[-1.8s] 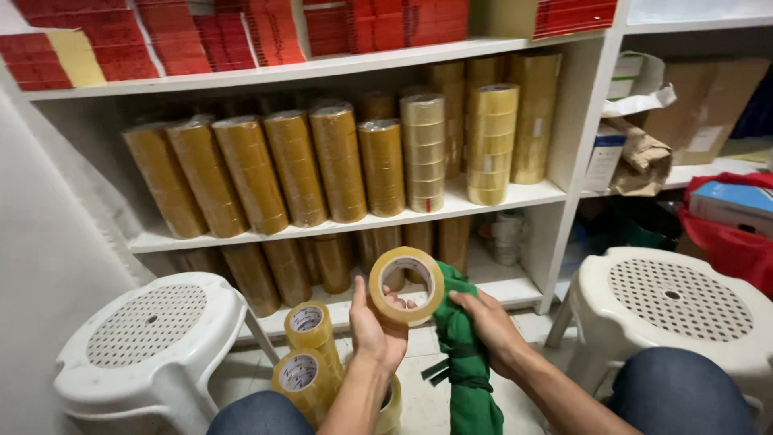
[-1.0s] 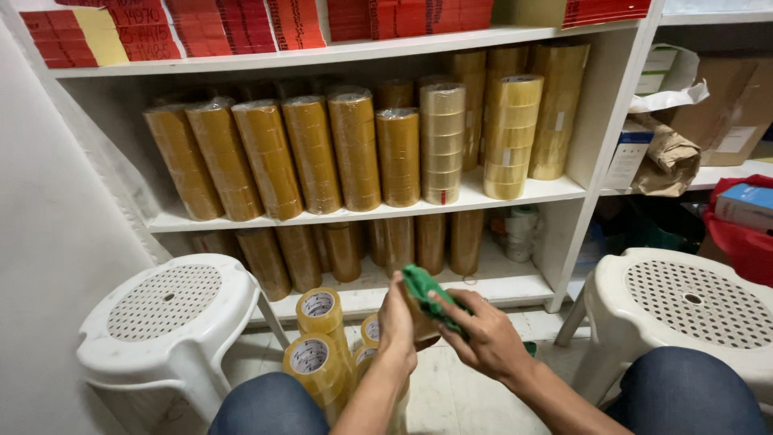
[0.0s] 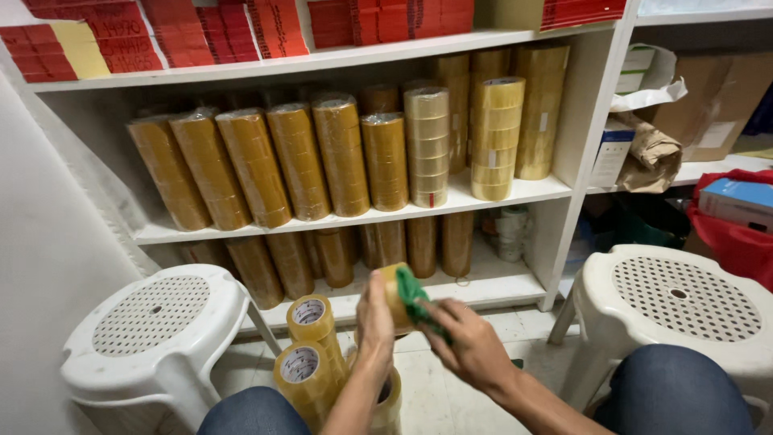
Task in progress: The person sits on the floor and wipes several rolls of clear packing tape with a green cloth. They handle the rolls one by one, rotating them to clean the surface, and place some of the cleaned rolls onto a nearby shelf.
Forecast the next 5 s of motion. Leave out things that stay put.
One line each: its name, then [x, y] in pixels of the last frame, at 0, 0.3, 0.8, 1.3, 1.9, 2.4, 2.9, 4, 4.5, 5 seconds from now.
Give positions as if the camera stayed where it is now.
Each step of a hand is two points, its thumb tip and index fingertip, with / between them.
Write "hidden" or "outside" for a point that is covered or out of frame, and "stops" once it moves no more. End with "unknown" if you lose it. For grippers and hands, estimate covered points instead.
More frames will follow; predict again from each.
green cloth: [417, 302] [433, 322] [457, 338] [434, 304] [443, 310] [464, 328] [464, 335] [495, 338] [461, 323] [480, 340]
large clear tape roll: [395, 298] [392, 294] [416, 306] [408, 302] [413, 306] [419, 306] [417, 304] [437, 291] [429, 287] [401, 284]
left hand: [372, 273]/[401, 291] [365, 271]/[394, 279] [398, 277]/[424, 294] [388, 275]/[413, 285] [399, 275]/[413, 298] [410, 273]/[409, 281] [404, 272]/[409, 284] [440, 265]/[414, 265] [424, 258]/[394, 260] [383, 252]/[372, 276]
right hand: [423, 330]/[418, 300] [423, 320]/[422, 312] [440, 304]/[439, 290] [430, 318]/[426, 292] [435, 314]/[441, 293] [445, 301]/[452, 293] [437, 311]/[445, 315] [457, 290]/[463, 281] [441, 318]/[436, 306] [444, 298]/[446, 280]

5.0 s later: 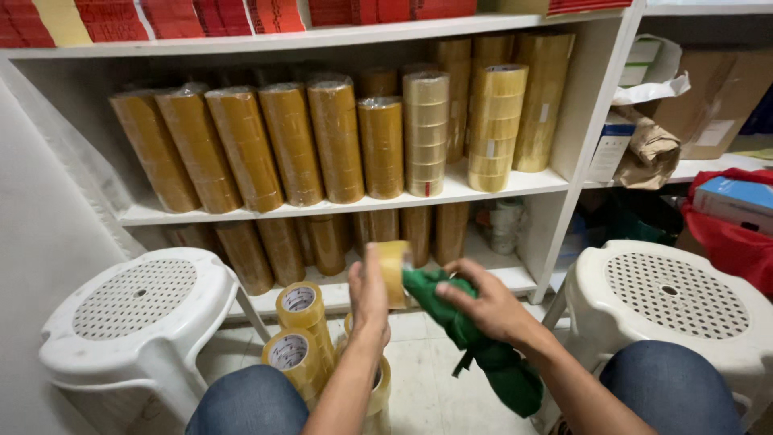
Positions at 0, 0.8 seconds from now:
green cloth: [471, 332] [444, 313]
large clear tape roll: [393, 273] [423, 213]
left hand: [375, 240]/[363, 264] [411, 237]/[380, 234]
right hand: [436, 289]/[439, 271] [422, 243]/[415, 234]

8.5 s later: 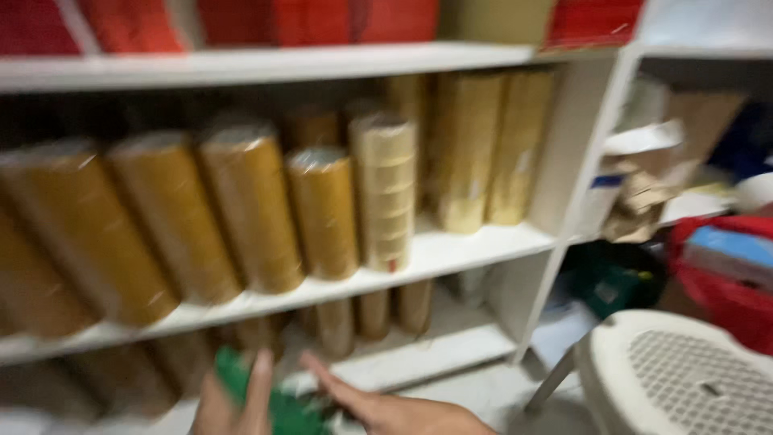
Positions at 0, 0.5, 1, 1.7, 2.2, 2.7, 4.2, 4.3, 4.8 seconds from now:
green cloth: [275, 405] outside outside outside outside outside outside outside outside
left hand: [256, 352]/[255, 363] outside outside outside/[400, 418] outside outside outside outside outside
right hand: outside/[311, 364] outside/[363, 421] outside outside/[480, 409] outside outside outside outside outside

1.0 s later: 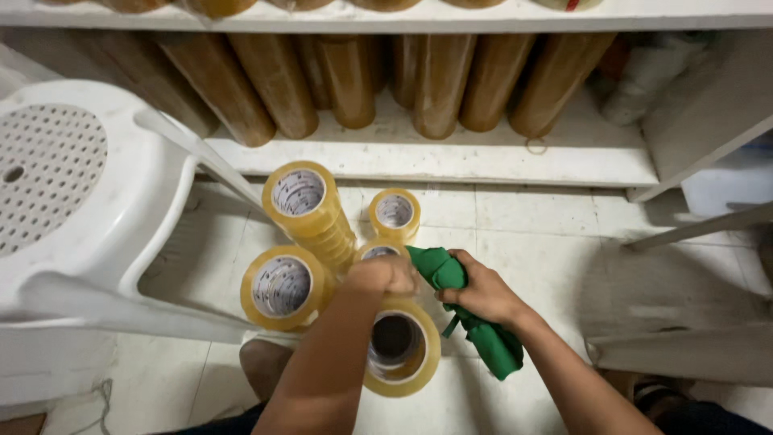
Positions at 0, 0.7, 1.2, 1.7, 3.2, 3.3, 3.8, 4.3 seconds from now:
green cloth: [469, 308] [627, 292] outside [749, 427] [698, 340] [718, 339] [761, 266] [701, 311]
small clear tape roll: [380, 257] [519, 237] [663, 364] hidden [645, 371] [651, 359] [691, 365] [663, 376]
left hand: [409, 291]/[406, 289] [510, 268]/[503, 207] [651, 389]/[644, 312] outside/[717, 389] [650, 393]/[621, 311] [654, 393]/[621, 308] [667, 406]/[633, 309] [647, 419]/[634, 337]
right hand: [432, 298]/[442, 256] [590, 290]/[646, 219] outside outside [666, 407]/outside [672, 409]/outside [704, 358]/outside [673, 380]/[736, 320]

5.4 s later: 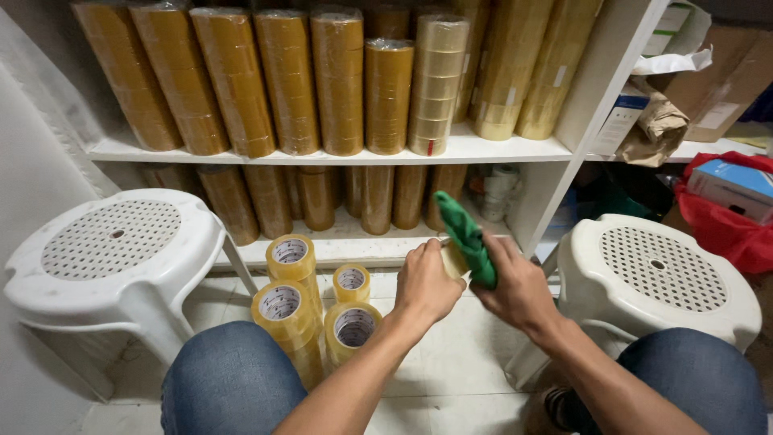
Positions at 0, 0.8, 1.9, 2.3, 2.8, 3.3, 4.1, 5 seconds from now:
green cloth: [467, 242] [465, 234] [482, 233] [471, 234] [462, 239] [446, 256] [453, 250] [455, 248]
right hand: [473, 285]/[477, 231] [471, 281]/[480, 226] [479, 279]/[490, 229] [475, 281]/[483, 231] [472, 286]/[474, 238] [463, 286]/[462, 247] [462, 286]/[464, 244] [467, 283]/[467, 242]

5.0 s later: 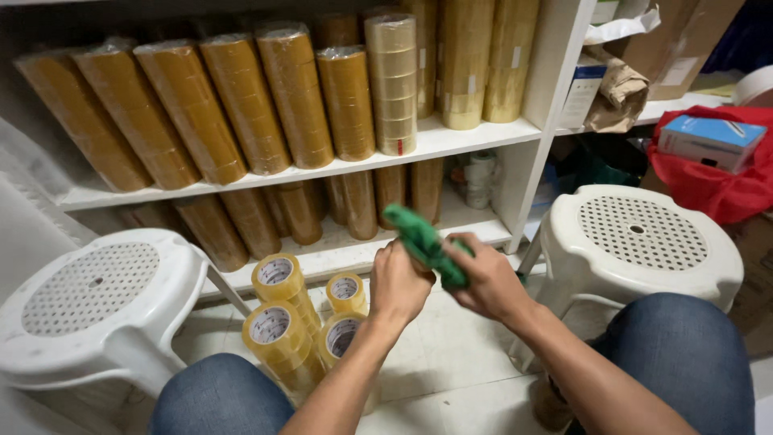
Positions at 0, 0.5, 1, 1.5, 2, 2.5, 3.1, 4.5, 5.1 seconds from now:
green cloth: [428, 247] [439, 229] [440, 224] [529, 199] [582, 196] [509, 156] [437, 160] [392, 198] [405, 198]
small clear tape roll: [422, 257] [426, 255] [421, 248] [281, 185] [196, 221] [232, 202] [257, 214] [386, 218] [390, 218]
left hand: [423, 274]/[414, 252] [426, 275]/[417, 253] [425, 267]/[412, 248] [306, 198]/[287, 188] [220, 216]/[194, 224] [242, 215]/[222, 204] [274, 240]/[261, 211] [395, 232]/[384, 216] [400, 234]/[384, 215]
right hand: [445, 279]/[438, 239] [450, 271]/[444, 225] [453, 265]/[447, 210] [513, 210]/[523, 155] [563, 187]/[586, 145] [502, 169]/[506, 131] [445, 183]/[444, 146] [417, 231]/[403, 183] [421, 236]/[411, 187]

